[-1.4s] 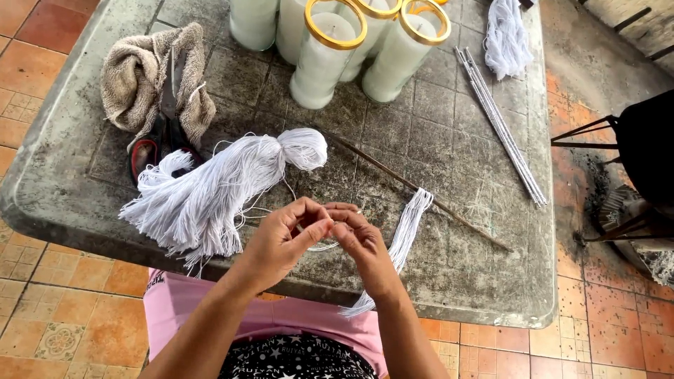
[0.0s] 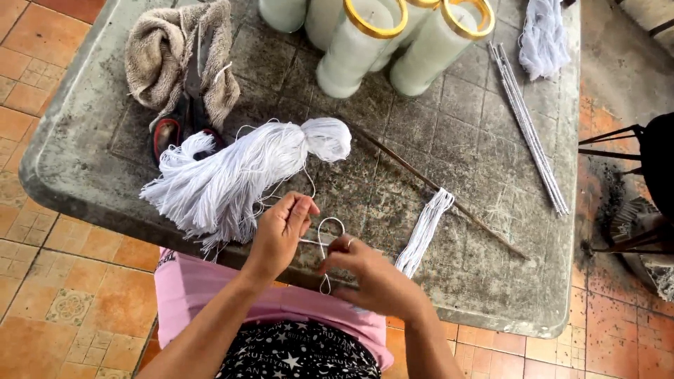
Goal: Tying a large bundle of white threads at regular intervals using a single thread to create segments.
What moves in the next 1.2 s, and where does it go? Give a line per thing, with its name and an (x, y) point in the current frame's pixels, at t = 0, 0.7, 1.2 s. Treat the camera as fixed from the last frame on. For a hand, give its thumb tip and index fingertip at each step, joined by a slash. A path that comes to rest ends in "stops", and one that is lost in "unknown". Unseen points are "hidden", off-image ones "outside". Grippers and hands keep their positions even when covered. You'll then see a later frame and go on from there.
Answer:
single white thread: (322, 243) (340, 243) (344, 226)
left hand: (305, 199)/(317, 219) (352, 223)/(360, 227) (334, 214)/(343, 234)
right hand: (332, 287)/(323, 269) (355, 216)/(355, 219) (367, 217)/(367, 229)

